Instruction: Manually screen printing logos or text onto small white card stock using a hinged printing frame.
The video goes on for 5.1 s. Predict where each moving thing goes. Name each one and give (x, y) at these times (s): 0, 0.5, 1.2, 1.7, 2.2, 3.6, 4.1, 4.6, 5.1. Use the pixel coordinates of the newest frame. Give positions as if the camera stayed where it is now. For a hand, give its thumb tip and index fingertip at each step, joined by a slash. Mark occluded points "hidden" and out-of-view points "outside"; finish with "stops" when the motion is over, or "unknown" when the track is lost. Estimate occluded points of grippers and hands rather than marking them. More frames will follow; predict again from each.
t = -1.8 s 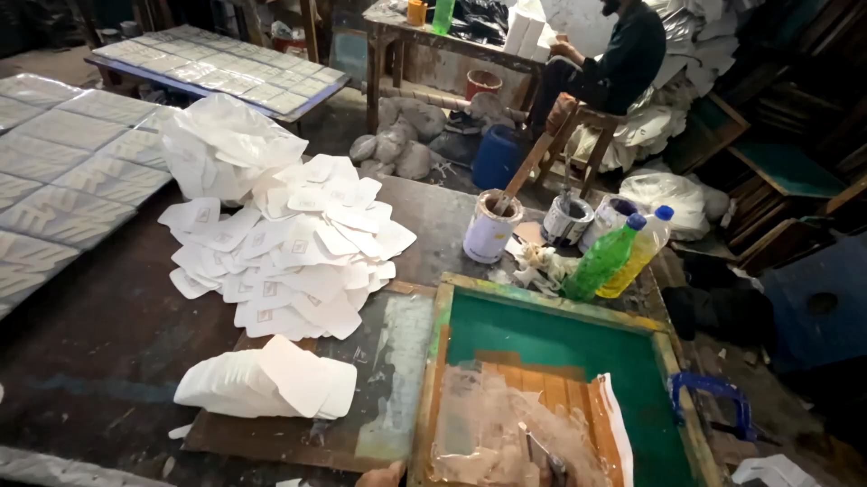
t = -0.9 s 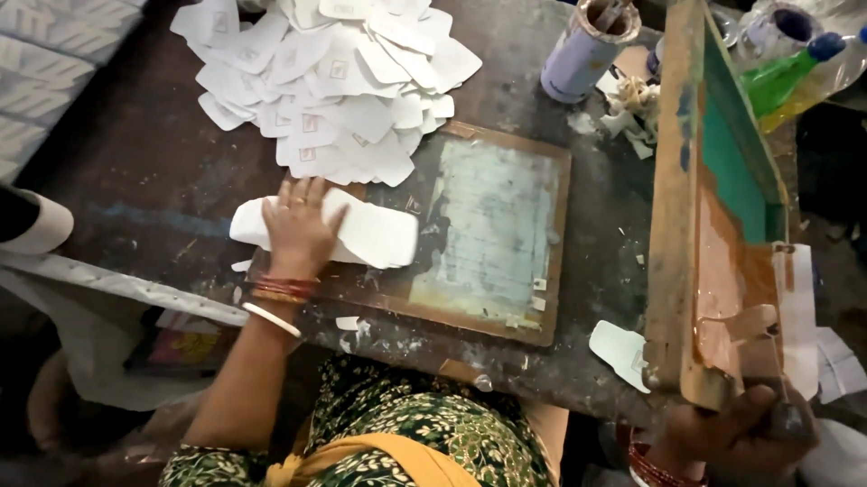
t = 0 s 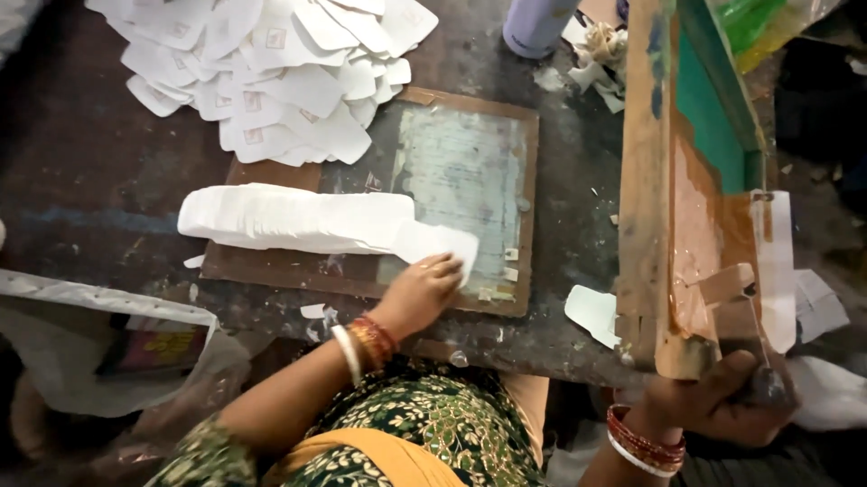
wooden screen printing frame: (694, 189) (704, 196) (599, 218) (594, 216) (607, 204) (678, 172) (682, 175) (672, 170) (594, 215)
small squeegee: (738, 314) (765, 324) (575, 280) (491, 206) (529, 299) (732, 332) (734, 307) (720, 296) (509, 257)
small white card: (438, 249) (463, 251) (431, 243) (431, 243) (431, 243) hidden hidden hidden hidden
small white card: hidden hidden hidden hidden hidden (367, 224) (458, 238) (456, 250) (422, 237)
left hand: (450, 281)/(453, 270) (486, 290)/(499, 281) (458, 331)/(426, 318) (458, 331)/(425, 318) (478, 336)/(453, 321) (416, 266)/(418, 257) (486, 281)/(496, 270) (487, 289)/(498, 287) (456, 319)/(428, 311)
right hand: (751, 356)/(754, 346) (774, 365)/(779, 366) (567, 286)/(575, 285) (498, 224)/(500, 217) (531, 308)/(531, 289) (733, 360)/(750, 354) (735, 347)/(755, 341) (723, 341)/(725, 329) (508, 254)/(510, 248)

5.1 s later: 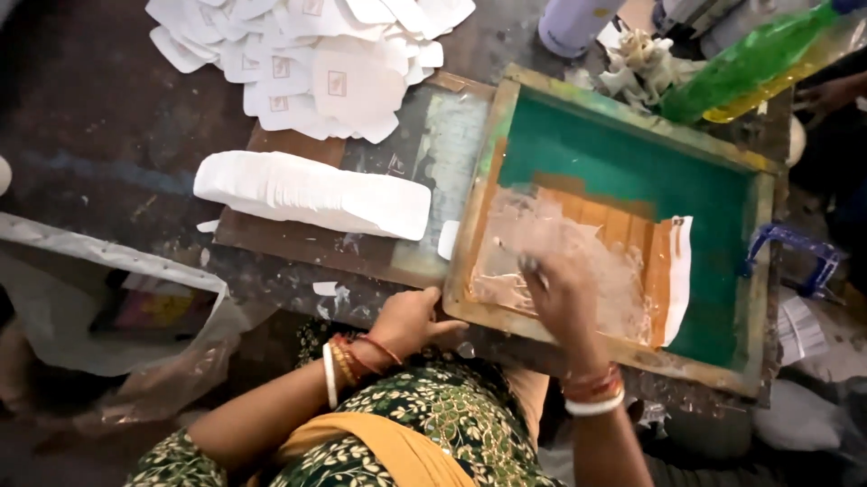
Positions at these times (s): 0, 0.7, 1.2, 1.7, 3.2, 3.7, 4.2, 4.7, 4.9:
wooden screen printing frame: (616, 233) (625, 210) (668, 207) (691, 201) (598, 226) (616, 200) (649, 205) (696, 184) (686, 196)
small squeegee: (526, 265) (551, 311) (648, 343) (711, 367) (496, 215) (590, 321) (639, 327) (721, 339) (719, 340)
small white card: (447, 239) (447, 239) (483, 171) hidden hidden hidden hidden hidden hidden
small white card: hidden hidden hidden (391, 212) (411, 237) (411, 237) (423, 96) (298, 18) (298, 18)
small white card: hidden hidden hidden hidden hidden hidden hidden (400, 218) (452, 237)
left hand: (462, 320)/(433, 309) (474, 334)/(470, 314) (449, 174)/(445, 167) (426, 249)/(425, 242) (442, 327)/(425, 310) (475, 328)/(473, 309) (413, 158)/(404, 156) (436, 252)/(435, 249) (478, 274)/(491, 258)
right hand: (526, 262)/(528, 256) (554, 316)/(554, 303) (646, 351)/(656, 341) (705, 380)/(718, 380) (505, 239)/(500, 225) (571, 317)/(578, 313) (635, 344)/(645, 336) (707, 371)/(724, 365) (723, 381)/(741, 379)

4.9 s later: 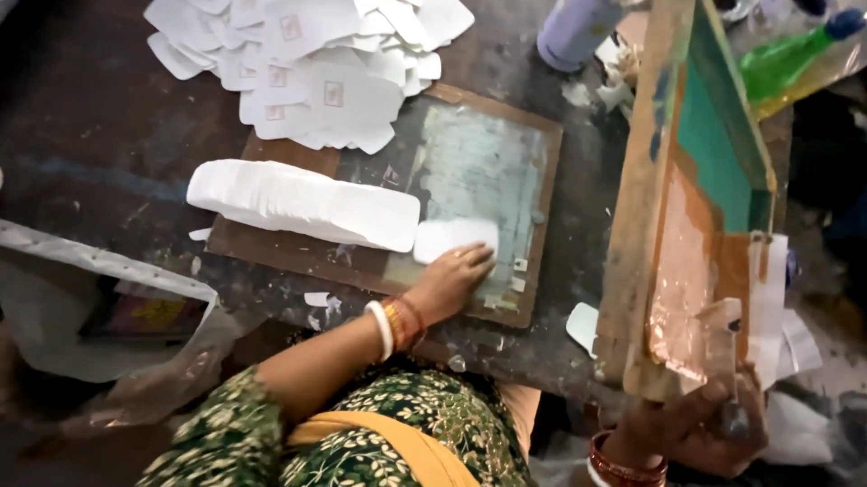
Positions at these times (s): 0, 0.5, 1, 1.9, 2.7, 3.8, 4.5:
wooden screen printing frame: (691, 203) (696, 207) (616, 240) (651, 219) (685, 208) (626, 227) (612, 243)
small squeegee: (722, 345) (724, 348) (504, 264) (621, 342) (680, 358) (554, 299) (501, 220)
small white card: (455, 239) (473, 253) (446, 244) (481, 262) outside stops
small white card: hidden hidden hidden hidden (396, 218) (450, 244) (450, 244)
left hand: (481, 277)/(493, 261) (490, 296)/(507, 282) (458, 329)/(428, 315) (472, 264)/(471, 239) (428, 257)/(425, 252) (470, 313)/(462, 319) (451, 328)/(424, 311)
right hand: (727, 385)/(743, 383) (722, 386)/(741, 384) (513, 284)/(517, 277) (621, 354)/(632, 346) (675, 376)/(687, 368) (571, 312)/(581, 309) (507, 240)/(504, 227)

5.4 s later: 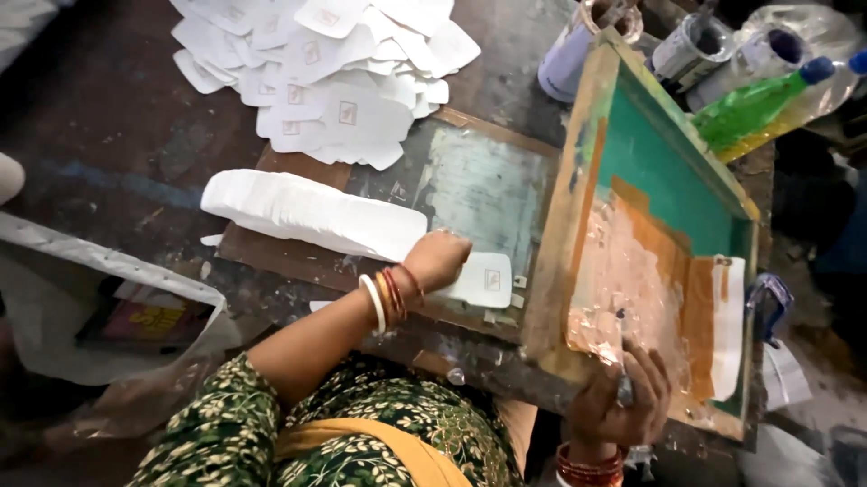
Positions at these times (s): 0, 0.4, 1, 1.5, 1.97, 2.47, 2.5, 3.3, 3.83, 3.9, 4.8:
wooden screen printing frame: (643, 243) (660, 237) (667, 231) (677, 229) (689, 232) (687, 231) (683, 230) (595, 258) (690, 227) (698, 229) (698, 236)
small squeegee: (620, 352) (657, 359) (680, 355) (684, 360) (703, 361) (704, 358) (699, 354) (492, 274) (709, 357) (728, 362) (729, 385)
small white card: (475, 279) (470, 290) (470, 299) hidden hidden hidden hidden hidden hidden hidden hidden
small white card: hidden hidden hidden (386, 234) (459, 253) (469, 271) (469, 272) (439, 263) (489, 284) (489, 284) hidden
left hand: (457, 256)/(455, 249) (461, 259)/(458, 260) (491, 251)/(491, 247) (409, 275)/(407, 258) (476, 294)/(490, 282) (486, 319)/(502, 309) (486, 321)/(503, 311) (444, 348)/(417, 335) (500, 278)/(500, 275) (501, 254)/(494, 255) (408, 278)/(406, 274)
right hand: (619, 361)/(627, 357) (653, 373)/(660, 370) (674, 377)/(687, 379) (687, 394)/(698, 388) (707, 401)/(722, 397) (706, 396)/(722, 392) (704, 393)/(719, 389) (498, 303)/(492, 288) (697, 393)/(710, 394) (731, 399)/(741, 405) (726, 419)/(744, 409)

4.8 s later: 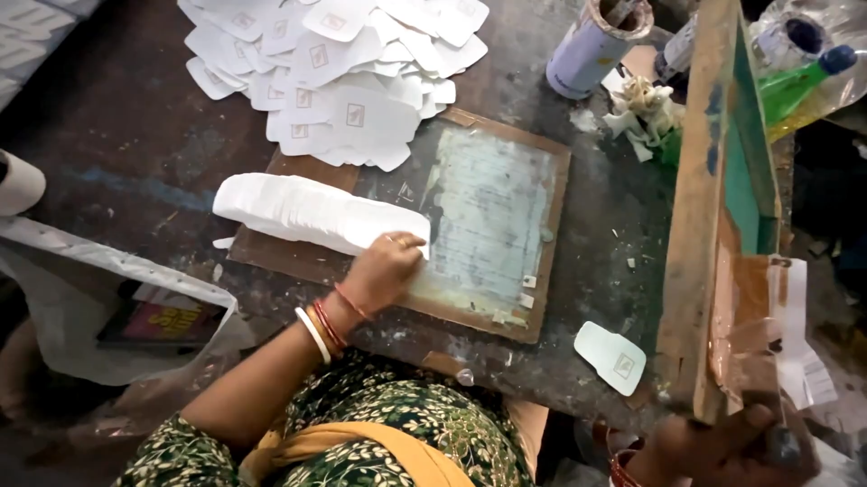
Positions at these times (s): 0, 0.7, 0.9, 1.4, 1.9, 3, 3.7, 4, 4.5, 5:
wooden screen printing frame: (725, 223) (730, 225) (701, 214) (619, 261) (633, 243) (694, 229) (720, 234) (693, 224) (618, 264) (620, 249)
small squeegee: (759, 379) (760, 365) (699, 349) (511, 248) (544, 326) (723, 366) (758, 366) (701, 348) (511, 235) (527, 317)
small white card: (392, 227) (498, 261) (470, 262) (470, 262) (470, 262) hidden hidden hidden hidden hidden
small white card: hidden hidden hidden hidden hidden (387, 234) (491, 271) (462, 264) stops
left hand: (425, 272)/(423, 268) (509, 307)/(522, 299) (512, 339)/(520, 334) (460, 347)/(436, 331) (480, 362)/(472, 343) (421, 270)/(420, 264) (506, 314)/(520, 305) (515, 333)/(525, 329) (461, 346)/(436, 327) (472, 348)/(454, 332)
right hand: (756, 414)/(775, 404) (763, 410)/(778, 404) (702, 372)/(714, 373) (514, 262)/(514, 248) (543, 337)/(550, 327) (723, 406)/(739, 401) (759, 414)/(776, 412) (702, 375)/(717, 369) (518, 248)/(515, 234) (529, 335)/(528, 320)

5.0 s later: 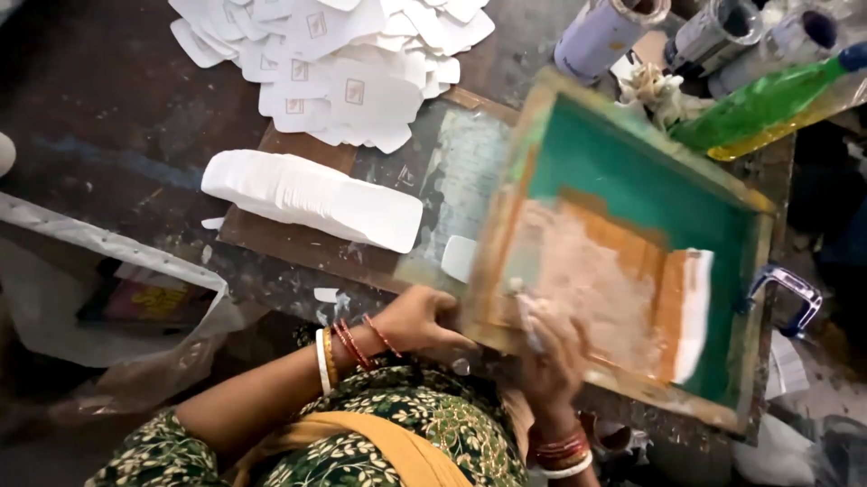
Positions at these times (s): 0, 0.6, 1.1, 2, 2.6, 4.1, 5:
wooden screen printing frame: (623, 250) (667, 242) (697, 228) (697, 221) (612, 259) (720, 230) (690, 222)
small squeegee: (526, 314) (654, 356) (721, 369) (692, 347) (500, 261) (730, 371) (674, 340)
small white card: (459, 258) (496, 211) (383, 24) stops
small white card: hidden hidden (396, 224) (471, 266) stops
small white card: hidden hidden hidden hidden hidden (396, 217) (474, 260)
left hand: (467, 342)/(449, 324) (467, 188)/(463, 181) (421, 254)/(422, 252) (499, 322)/(512, 317) (450, 338)/(426, 319) (424, 255)/(423, 252) (495, 316)/(503, 315)
right hand: (525, 332)/(527, 317) (656, 371)/(665, 364) (715, 403)/(724, 399) (697, 374)/(703, 367) (509, 275)/(506, 259) (731, 413)/(741, 412) (686, 383)/(697, 379)

